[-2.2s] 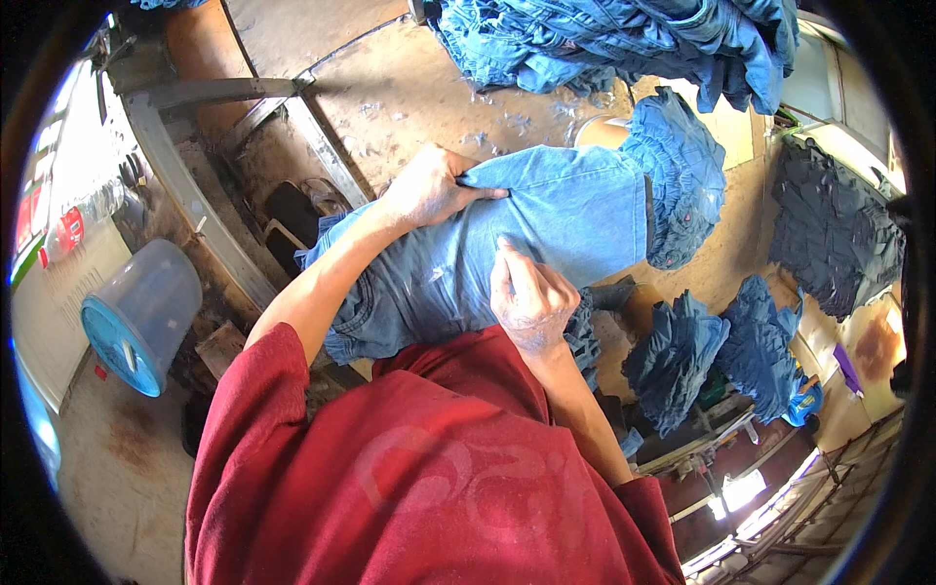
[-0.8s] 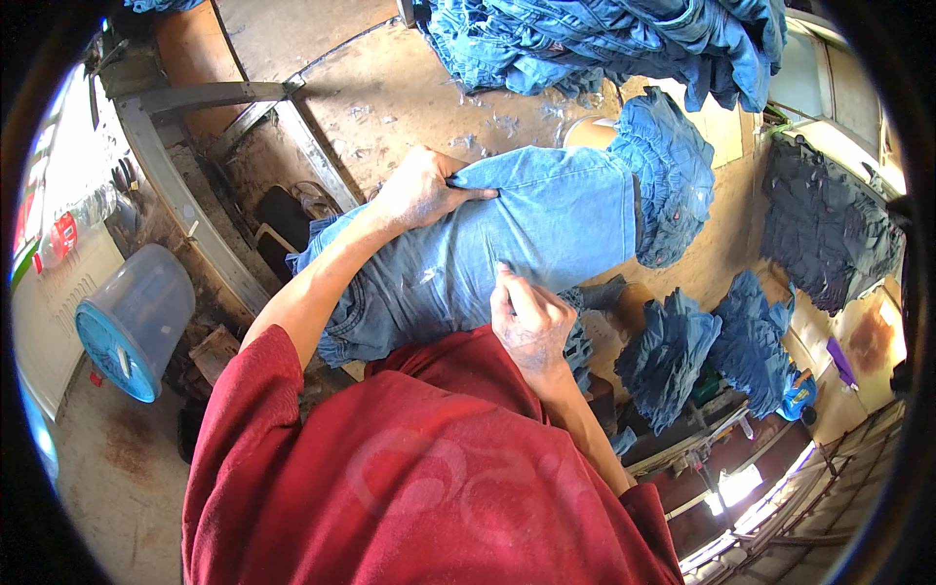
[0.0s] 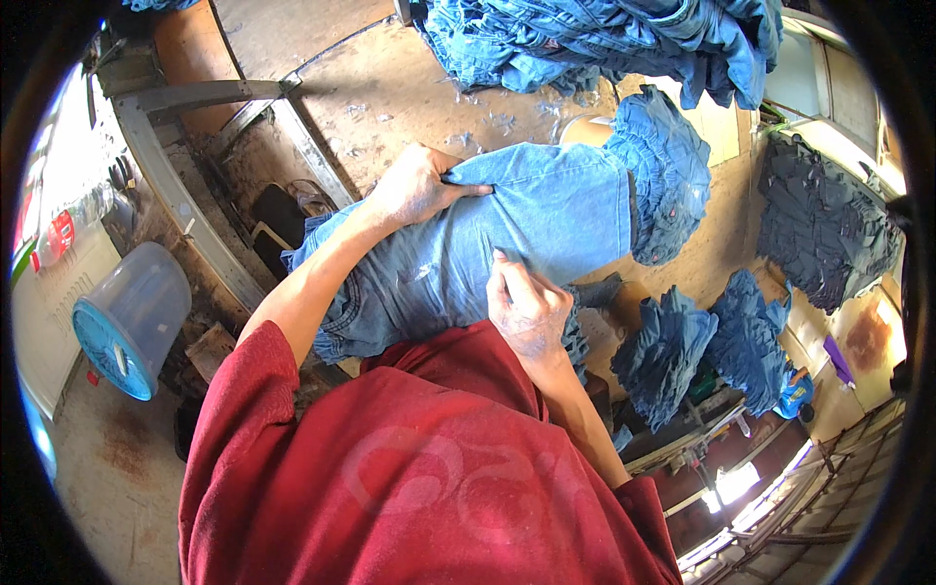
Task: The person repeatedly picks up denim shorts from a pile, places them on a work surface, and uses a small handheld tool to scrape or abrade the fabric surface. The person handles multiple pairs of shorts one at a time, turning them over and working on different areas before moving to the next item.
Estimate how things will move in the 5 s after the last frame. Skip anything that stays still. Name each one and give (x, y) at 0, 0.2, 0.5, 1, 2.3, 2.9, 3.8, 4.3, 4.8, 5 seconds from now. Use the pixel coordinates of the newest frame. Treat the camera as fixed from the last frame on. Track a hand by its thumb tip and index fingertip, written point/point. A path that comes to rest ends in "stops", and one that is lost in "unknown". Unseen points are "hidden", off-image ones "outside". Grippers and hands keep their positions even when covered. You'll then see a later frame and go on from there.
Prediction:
small scraping tool: (500, 254) (500, 245) (502, 245) (521, 249) hidden hidden hidden hidden hidden hidden
left hand: (484, 195)/(455, 185) (483, 196)/(464, 179) (487, 196)/(459, 186) (468, 270)/(477, 242) (461, 276)/(451, 275) (462, 286)/(450, 277) (499, 273)/(498, 278) (502, 283)/(502, 286) stops
right hand: (501, 264)/(500, 257) (501, 257)/(502, 258) (503, 259)/(502, 258) (500, 263)/(520, 243) (503, 262)/(497, 255) (516, 257)/(511, 265) (523, 261)/(539, 273) (531, 266)/(544, 278) stops

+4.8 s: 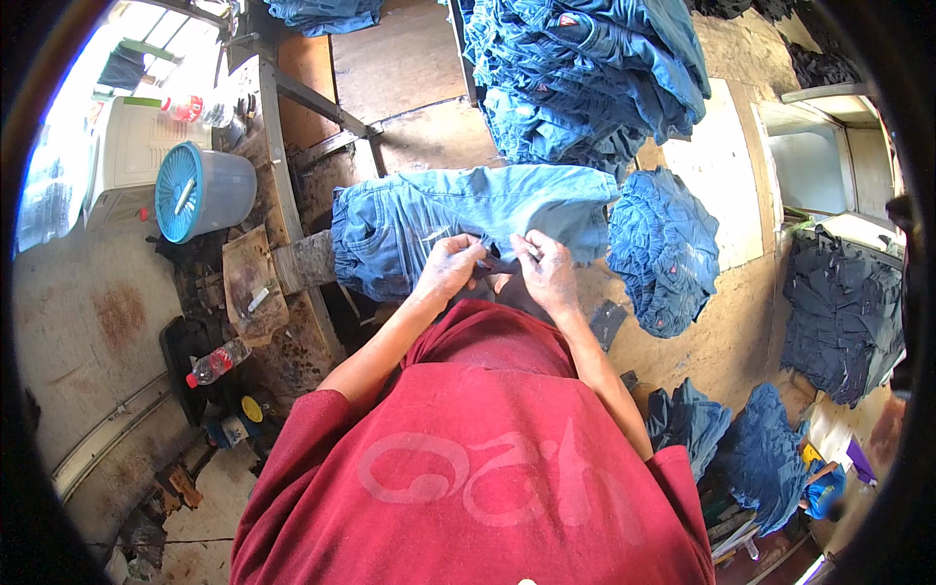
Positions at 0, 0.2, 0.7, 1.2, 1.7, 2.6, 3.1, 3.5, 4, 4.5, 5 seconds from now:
light blue denim shorts: (468, 222) (471, 222) (471, 223) (473, 221) (472, 217) (462, 215) (464, 218) (461, 218) (463, 216) (476, 225) (508, 216)
small scraping tool: hidden hidden hidden hidden (548, 232) (467, 269) (508, 252) (504, 236) (508, 234) hidden hidden
left hand: (486, 247)/(488, 257) (486, 249)/(488, 260) (493, 252)/(494, 260) (495, 254)/(492, 262) (471, 282)/(487, 222) (448, 288)/(487, 231) (444, 286)/(491, 230) (445, 285)/(492, 230) (446, 287)/(490, 229) (366, 185)/(344, 169) (393, 230)/(345, 213)
right hand: (513, 239)/(526, 256) (513, 243)/(524, 259) (511, 246)/(525, 262) (506, 245)/(524, 263) (543, 246)/(551, 239) (481, 281)/(480, 267) (517, 259)/(518, 260) (513, 240)/(521, 249) (518, 234)/(521, 237) (603, 238)/(622, 234) (641, 229)/(640, 249)

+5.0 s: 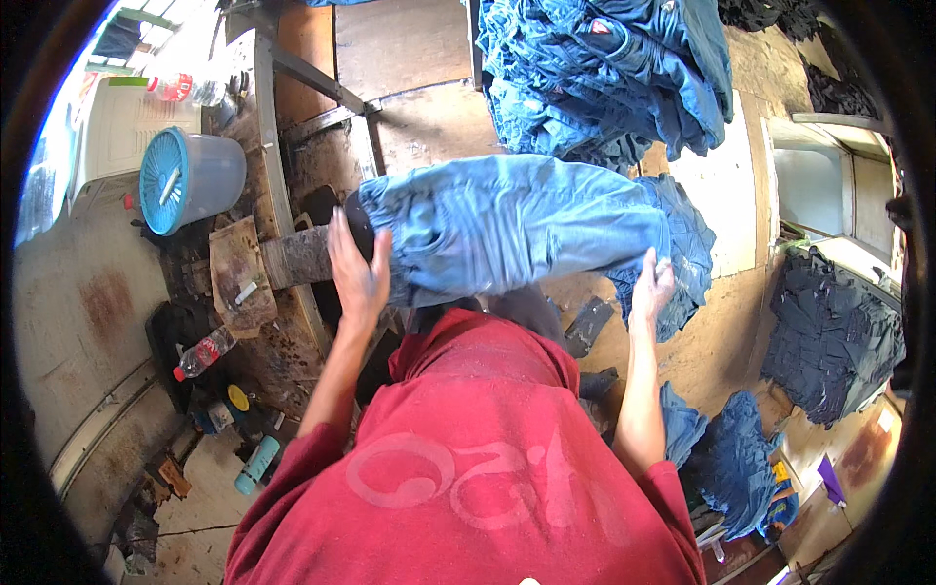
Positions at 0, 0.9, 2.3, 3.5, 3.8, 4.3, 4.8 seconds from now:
light blue denim shorts: (509, 224) (591, 215) (456, 233) (452, 229) (455, 233) (453, 231) (449, 224)
small scraping tool: hidden hidden hidden (589, 272) (589, 275) (503, 222) (498, 198)
left hand: (388, 230)/(339, 209) (553, 174)/(560, 169) (365, 244)/(342, 206) (536, 167)/(509, 179) (543, 180)/(518, 192) (545, 163)/(522, 169) (546, 165)/(522, 169)
right hand: (641, 246)/(638, 265) (554, 282)/(590, 280) (572, 257)/(591, 270) (569, 254)/(581, 264) (569, 260)/(580, 271) (508, 231)/(510, 220) (495, 211)/(500, 198)

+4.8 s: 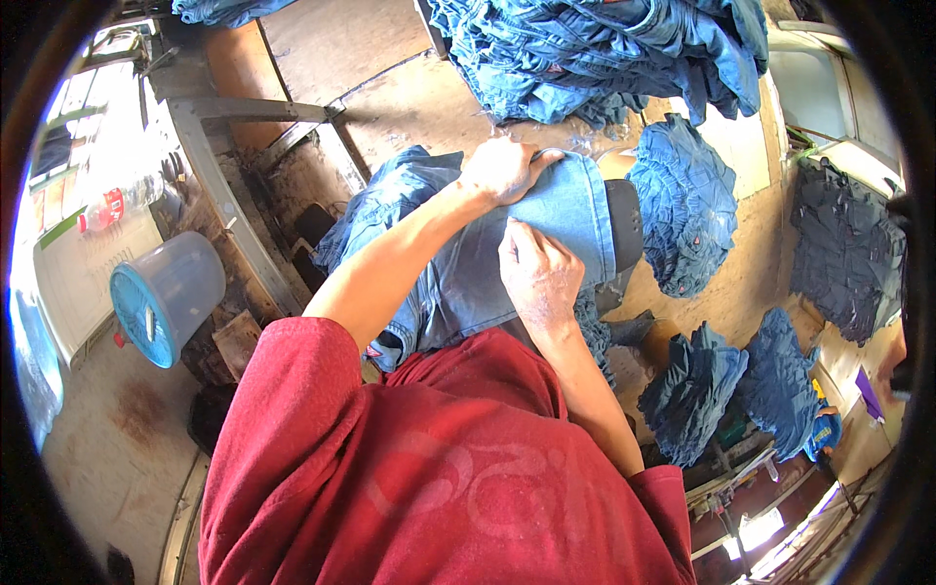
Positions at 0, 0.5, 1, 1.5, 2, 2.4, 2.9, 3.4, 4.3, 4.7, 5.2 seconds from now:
small scraping tool: (512, 222) (529, 260) (513, 226) (527, 268) (527, 272) (523, 253) (533, 279) (535, 274) (534, 266) stops
right hand: (512, 238)/(514, 223) (533, 274)/(532, 260) (517, 239)/(517, 230) (531, 279)/(530, 270) (529, 287)/(528, 272) (527, 266)/(526, 256) (534, 292)/(536, 275) (536, 283)/(538, 274) stops

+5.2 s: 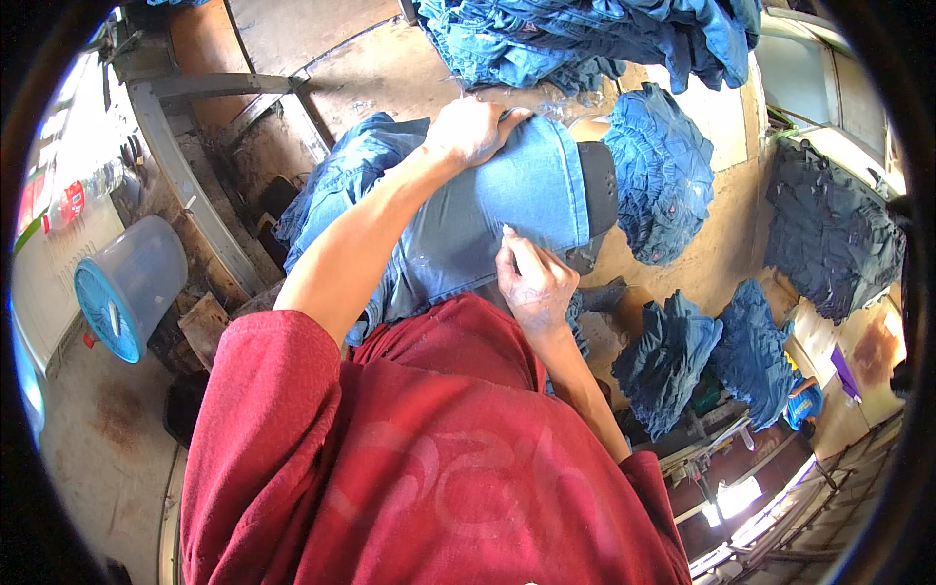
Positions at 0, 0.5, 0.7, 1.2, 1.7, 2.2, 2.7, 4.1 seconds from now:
light blue denim shorts: (439, 224) (439, 225) (443, 223) (435, 238) (443, 235) (437, 240) stops
small scraping tool: (507, 231) (501, 255) (548, 244) (544, 243) (541, 243) (538, 242) (549, 236) (564, 237)
left hand: (523, 118)/(494, 125) (530, 115)/(500, 117) (503, 116)/(467, 112) (454, 235)/(443, 230) (451, 238)/(440, 230) (514, 253)/(512, 229) (487, 239)/(488, 250) (495, 255)/(497, 261)
right hand: (509, 245)/(509, 241) (506, 268)/(506, 254) (532, 248)/(552, 233) (540, 202)/(559, 205) (477, 226)/(485, 235) (508, 239)/(506, 234) (522, 224)/(539, 242) (535, 226)/(547, 245)

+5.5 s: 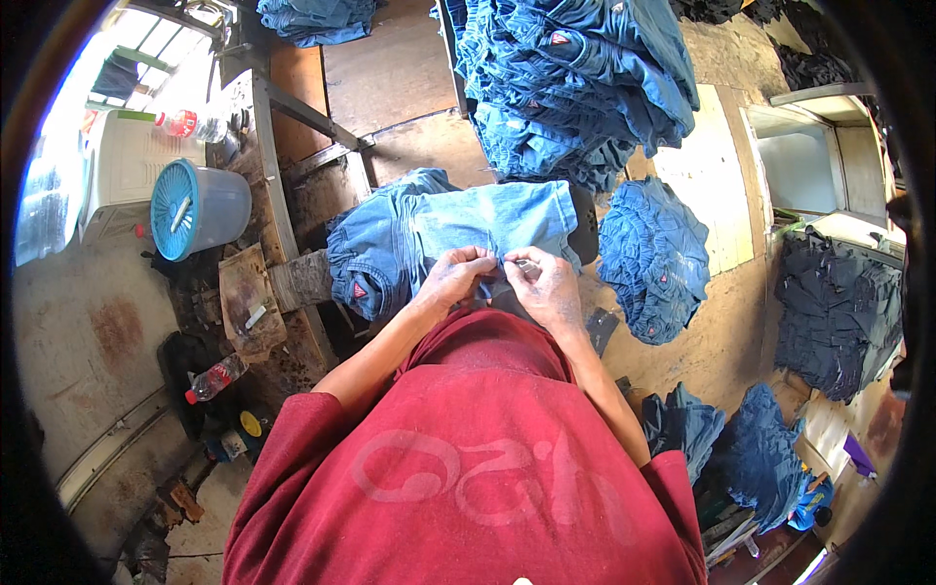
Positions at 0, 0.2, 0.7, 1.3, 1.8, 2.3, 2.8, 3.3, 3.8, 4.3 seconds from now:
small scraping tool: (526, 266) (522, 269) (547, 263) (538, 262) (537, 263) (531, 261) (538, 265) stops
right hand: (509, 265)/(511, 260) (504, 266)/(508, 262) (517, 260)/(515, 260) (511, 258)/(510, 257) (509, 261)/(509, 260) (507, 259)/(507, 258) (518, 251)/(515, 262) (519, 252)/(537, 272) (522, 253)/(536, 274) (518, 257)/(530, 277)

